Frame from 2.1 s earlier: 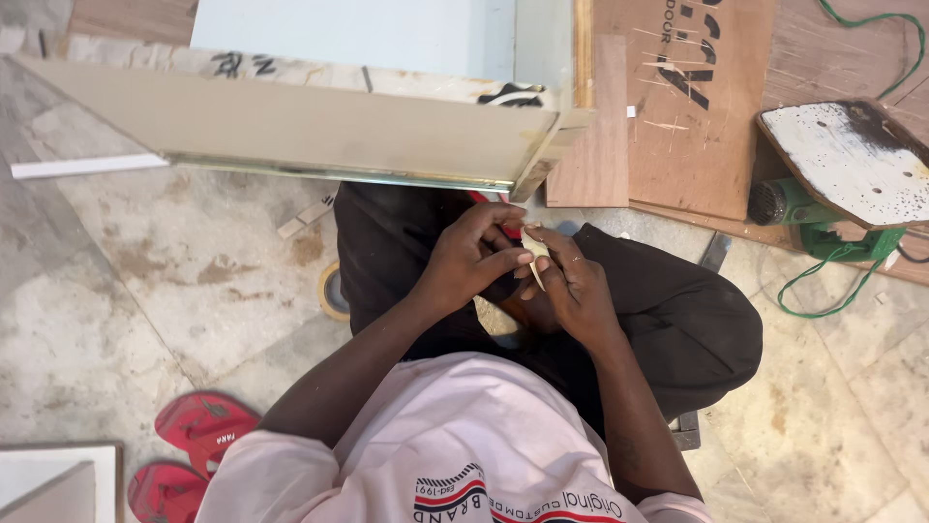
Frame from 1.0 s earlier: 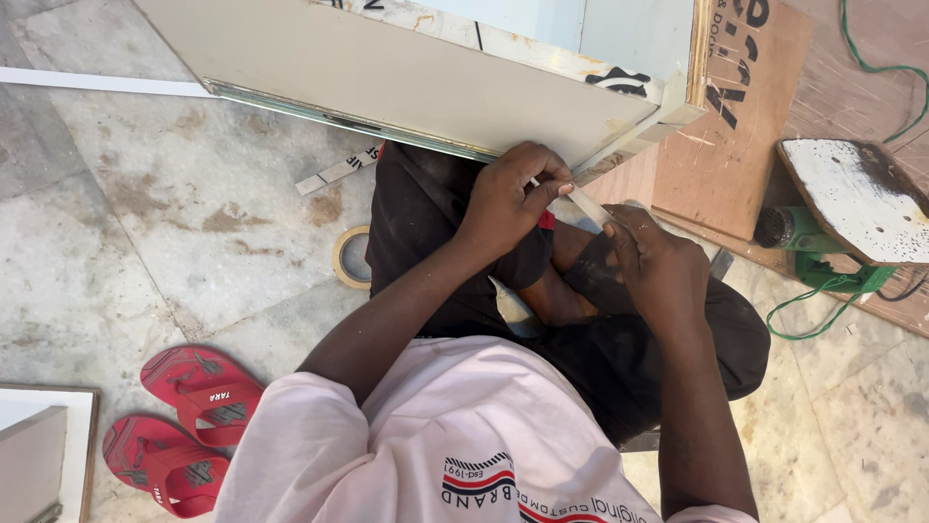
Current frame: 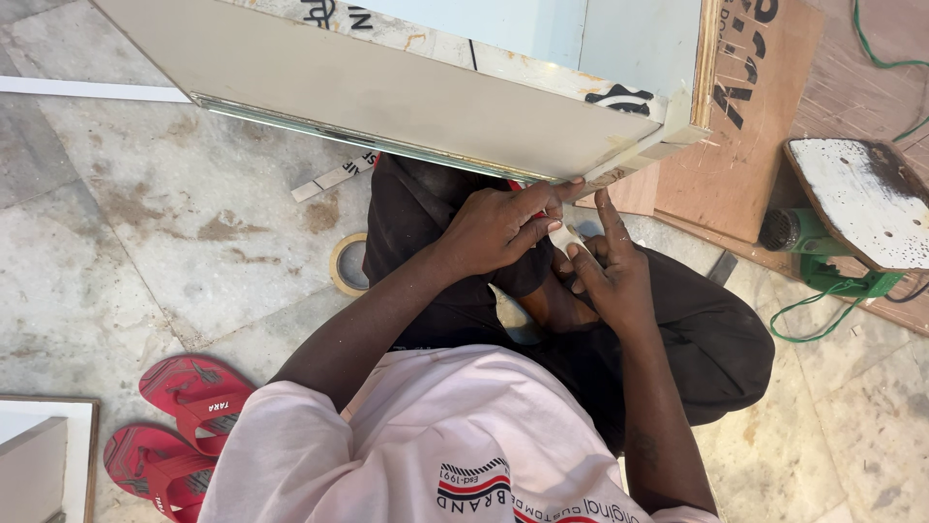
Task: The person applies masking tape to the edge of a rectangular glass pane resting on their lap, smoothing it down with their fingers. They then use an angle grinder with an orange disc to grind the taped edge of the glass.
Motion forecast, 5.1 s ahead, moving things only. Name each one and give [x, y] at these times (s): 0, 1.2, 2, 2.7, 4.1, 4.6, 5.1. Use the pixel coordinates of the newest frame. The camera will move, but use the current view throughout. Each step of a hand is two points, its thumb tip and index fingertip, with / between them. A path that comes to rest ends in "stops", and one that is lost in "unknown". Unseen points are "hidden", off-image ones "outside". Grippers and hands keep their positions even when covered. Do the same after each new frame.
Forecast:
cream masking tape roll: [576, 251] [635, 223] [622, 222] [618, 231] [602, 232] [596, 228] [595, 226]
left hand: [555, 225]/[563, 201] [581, 161]/[564, 160] [588, 159]/[564, 161] [589, 166]/[554, 161] [569, 193]/[594, 162] [594, 171]/[563, 165] [593, 172]/[554, 185]
right hand: [570, 251]/[604, 189] [603, 213]/[618, 199] [586, 211]/[602, 199] [593, 215]/[611, 198] [582, 217]/[598, 201] [587, 224]/[595, 202] [585, 226]/[592, 205]

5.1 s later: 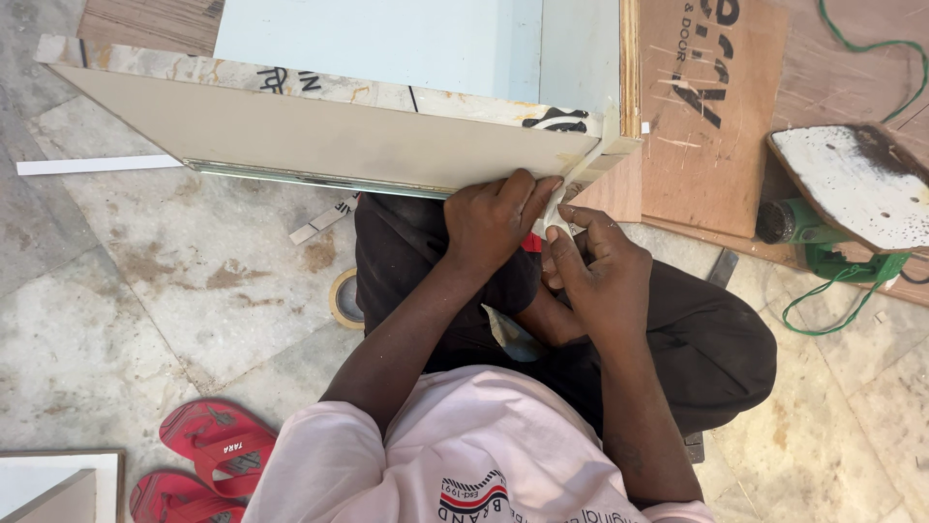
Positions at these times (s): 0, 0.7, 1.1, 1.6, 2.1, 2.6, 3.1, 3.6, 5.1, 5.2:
cream masking tape roll: [563, 232] [584, 231] [614, 209] [627, 174] [617, 142] hidden hidden hidden hidden hidden
left hand: [557, 182]/[522, 198] [560, 217]/[542, 183] [557, 193]/[538, 179] [559, 192]/[535, 189] [559, 194]/[535, 188] [565, 248]/[574, 234] [548, 222]/[564, 185] [562, 211]/[574, 181] [578, 224]/[609, 180] [589, 222]/[615, 179]
right hand: [552, 234]/[559, 213] [563, 221]/[581, 209] [579, 206]/[590, 196] [584, 182]/[590, 171] [582, 165]/[595, 161] [583, 147]/[602, 115] [605, 147]/[603, 132] [599, 149]/[588, 133] [620, 107]/[568, 86] [617, 111]/[573, 89]

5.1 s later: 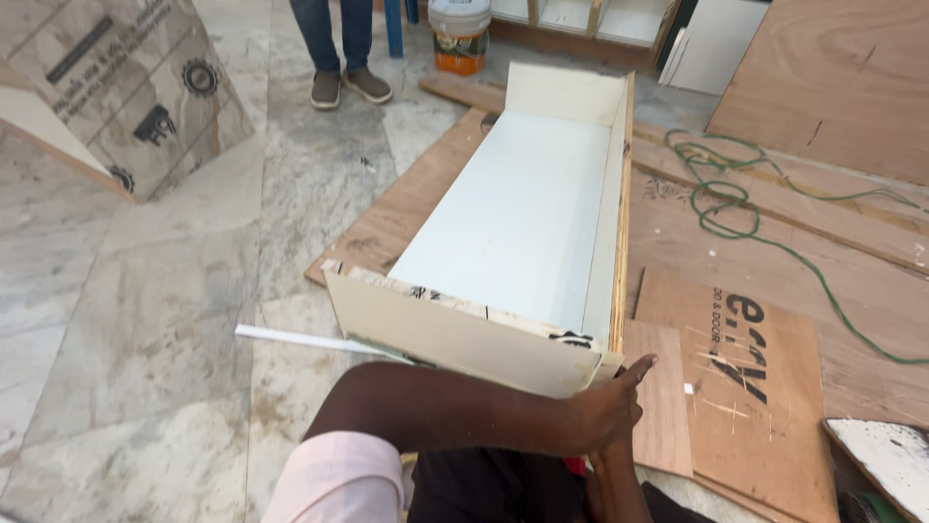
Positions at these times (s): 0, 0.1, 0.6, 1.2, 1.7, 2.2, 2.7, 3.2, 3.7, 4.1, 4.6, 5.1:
cream masking tape roll: hidden hidden hidden [620, 400] [604, 398] [601, 398] [598, 415] [606, 446] [601, 433] [594, 423] stops
left hand: [594, 436]/[621, 406] [604, 437]/[626, 407] [578, 417]/[561, 405] [573, 391]/[564, 428] [544, 371]/[553, 404] [570, 426]/[573, 385] [560, 421]/[557, 425] [543, 430]/[551, 438] [563, 427]/[558, 433] [565, 411]/[573, 424] [565, 414]/[578, 418] [563, 421]/[568, 424]
right hand: [626, 353]/[593, 335] [624, 355]/[597, 338] [613, 359]/[630, 352] [593, 379]/[613, 371] [603, 397]/[626, 377] [589, 396]/[625, 379] [591, 400]/[631, 382] [590, 451]/[620, 431] [583, 438]/[616, 416] [575, 427]/[609, 402] stops

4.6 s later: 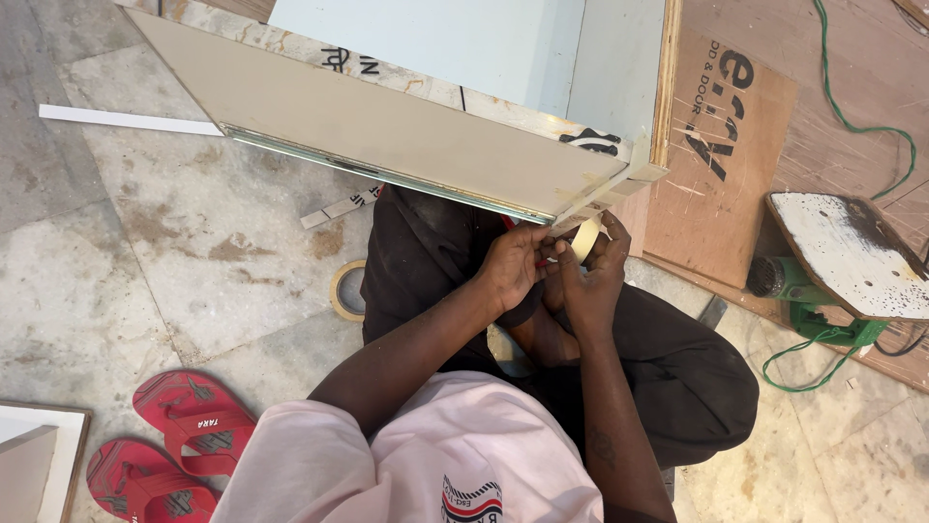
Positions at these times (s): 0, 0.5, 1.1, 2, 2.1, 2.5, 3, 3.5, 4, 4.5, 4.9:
cream masking tape roll: [584, 240] [578, 236] [577, 236] [583, 271] [581, 278] [566, 289] [581, 286] [594, 270] [590, 268] [579, 260] [575, 255]
left hand: [544, 225]/[557, 227] [539, 231]/[543, 232] [538, 229]/[546, 231] [528, 256]/[527, 276] [534, 260]/[526, 269] [559, 275]/[556, 253] [559, 260]/[546, 255] [554, 231]/[539, 218] [549, 231]/[535, 223] [555, 219]/[536, 218] [558, 219]/[539, 216]
right hand: [560, 246]/[604, 213] [553, 237]/[599, 208] [552, 238]/[596, 206] [564, 284]/[598, 247] [560, 294]/[592, 252] [550, 307]/[571, 256] [567, 295]/[594, 244] [575, 254]/[587, 245] [572, 250]/[582, 251] [563, 245]/[574, 251] [561, 243]/[573, 251]

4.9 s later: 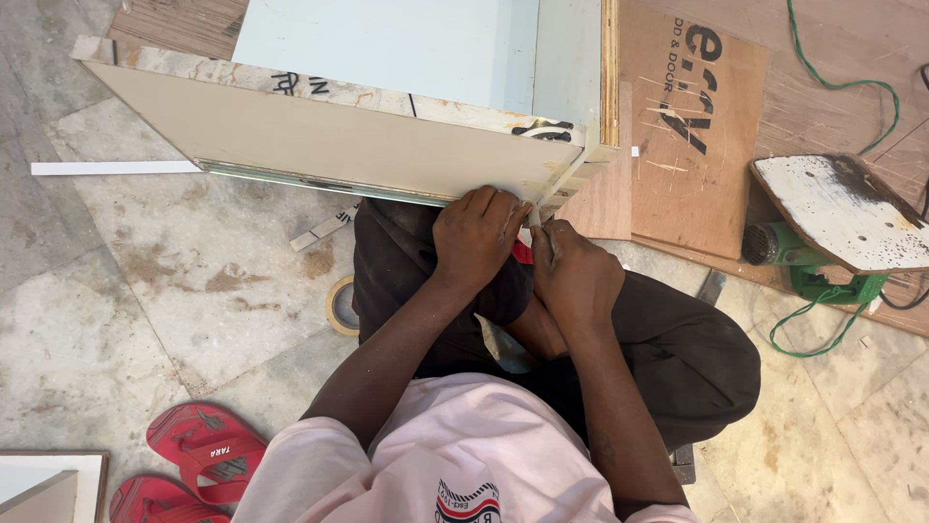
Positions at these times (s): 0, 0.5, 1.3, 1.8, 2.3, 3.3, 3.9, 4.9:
cream masking tape roll: [550, 241] [545, 243] [545, 245] [546, 244] [548, 244] [550, 247] [549, 259] [577, 215]
left hand: [528, 207]/[508, 206] [536, 204]/[505, 203] [517, 223]/[510, 205] [500, 213]/[490, 209] [511, 207]/[480, 213] [507, 248]/[535, 210] [518, 240]/[529, 210] [522, 220]/[516, 213]
right hand: [535, 230]/[548, 237] [530, 231]/[542, 237] [529, 233]/[542, 236] [531, 232]/[542, 236] [531, 231]/[543, 236] [514, 251]/[544, 226] [536, 265]/[562, 230] [553, 214]/[564, 206]

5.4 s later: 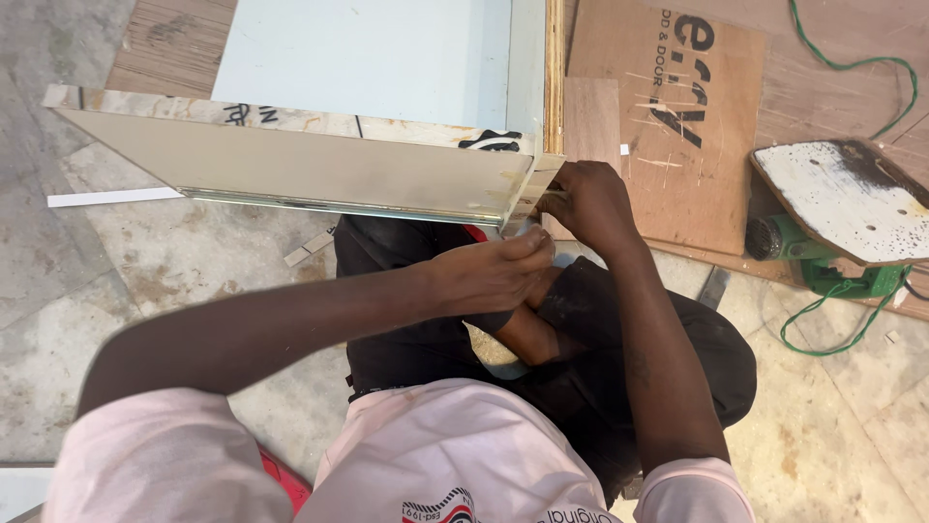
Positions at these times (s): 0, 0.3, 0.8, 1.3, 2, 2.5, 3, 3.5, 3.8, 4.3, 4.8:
cream masking tape roll: [560, 193] [569, 196] hidden hidden [575, 217] [529, 225] [555, 211] [543, 226] [536, 235] [524, 249] [561, 230]
left hand: [505, 272]/[520, 247] [502, 258]/[514, 234] [505, 253]/[505, 237] [509, 249]/[509, 229] [540, 305]/[563, 274] [515, 285]/[499, 227] [449, 237]/[459, 212] [509, 218]/[471, 175] [463, 204]/[453, 173] [502, 218]/[467, 179] [501, 270]/[495, 230]
right hand: [540, 201]/[544, 185] [550, 206]/[541, 193] [572, 210]/[574, 211] [547, 195]/[537, 190] [562, 227]/[579, 200] [535, 235]/[547, 198] [542, 212]/[562, 190] [526, 206]/[528, 187] [533, 201]/[529, 186] [536, 199]/[543, 184] [542, 239]/[567, 211]

